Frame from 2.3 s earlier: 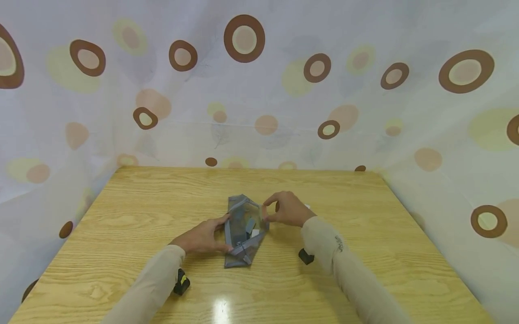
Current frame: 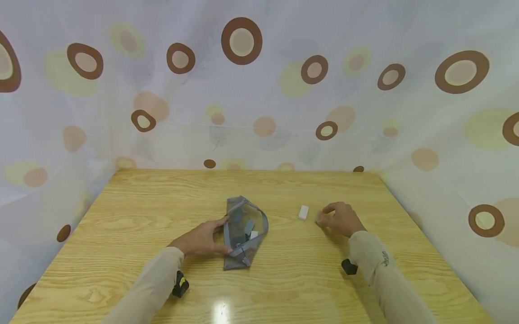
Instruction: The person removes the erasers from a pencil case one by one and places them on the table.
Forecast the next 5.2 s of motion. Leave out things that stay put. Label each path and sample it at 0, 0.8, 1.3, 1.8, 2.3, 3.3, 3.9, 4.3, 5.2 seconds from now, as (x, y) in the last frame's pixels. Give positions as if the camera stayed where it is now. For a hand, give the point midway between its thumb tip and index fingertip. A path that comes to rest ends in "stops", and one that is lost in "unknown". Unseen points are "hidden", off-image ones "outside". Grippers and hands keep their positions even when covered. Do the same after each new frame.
light blue eraser: (250, 228) (250, 228) (250, 228) (250, 228) (250, 228) (250, 226) (250, 225) (253, 220) (284, 209)
right hand: (324, 215) (323, 217) (315, 206) (285, 211) (261, 221) (256, 227) (257, 224) (260, 219) (290, 209)

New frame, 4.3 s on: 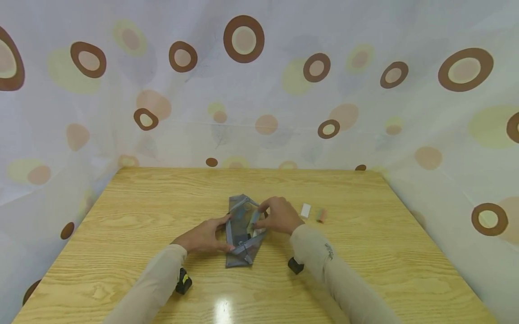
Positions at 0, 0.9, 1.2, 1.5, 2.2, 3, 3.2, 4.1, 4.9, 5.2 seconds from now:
light blue eraser: (255, 219) (286, 208) (294, 211) (302, 216) (308, 222) stops
right hand: (262, 217) (291, 207) (300, 210) (308, 215) (313, 221) (314, 224) (314, 224) (287, 210) (265, 225) (265, 228)

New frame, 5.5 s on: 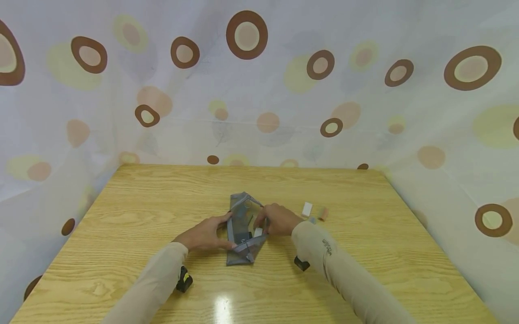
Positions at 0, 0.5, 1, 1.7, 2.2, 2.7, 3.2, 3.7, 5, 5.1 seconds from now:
long white eraser: (258, 232) (258, 232) (258, 232) (262, 226) (270, 213) (283, 204) (288, 210) stops
right hand: (266, 228) (266, 229) (267, 230) (272, 222) (279, 209) (292, 202) (297, 207) (300, 209) (284, 198) (281, 199)

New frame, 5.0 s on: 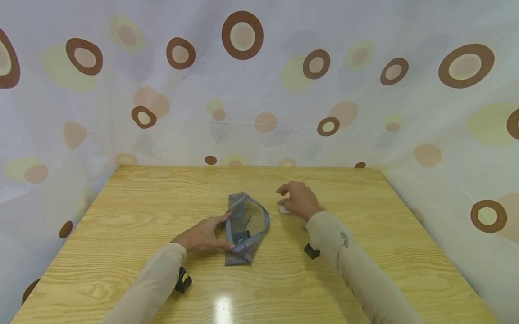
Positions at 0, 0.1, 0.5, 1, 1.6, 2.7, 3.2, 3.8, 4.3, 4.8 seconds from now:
black eraser: (247, 235) (247, 235) (247, 235) (247, 235) (247, 235) (248, 234) (250, 231) (262, 218) (275, 213) (285, 216)
right hand: (282, 198) (278, 199) (268, 209) (256, 226) (256, 231) (258, 230) (260, 227) (273, 214) (287, 209) (296, 213)

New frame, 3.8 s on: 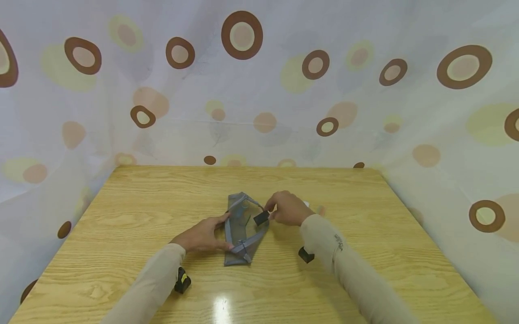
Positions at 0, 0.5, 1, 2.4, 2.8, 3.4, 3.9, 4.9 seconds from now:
black eraser: (261, 218) (275, 213) (284, 216) (286, 221) stops
right hand: (272, 214) (286, 209) (295, 213) (296, 219) (291, 213) (258, 224) (259, 234) (256, 237)

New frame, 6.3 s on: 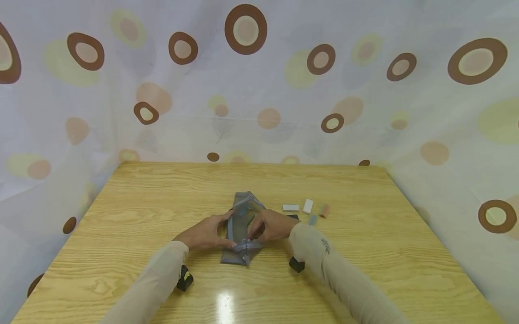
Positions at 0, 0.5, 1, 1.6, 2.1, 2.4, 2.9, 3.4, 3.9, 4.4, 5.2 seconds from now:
pink eraser: (251, 242) (253, 237) (255, 234) (266, 216) (289, 216) (294, 224) (295, 230) (294, 230) (293, 230) hidden hidden
right hand: (259, 238) (259, 234) (262, 231) (276, 213) (298, 213) (303, 220) (304, 227) (303, 228) (283, 215) (260, 214) (263, 218)

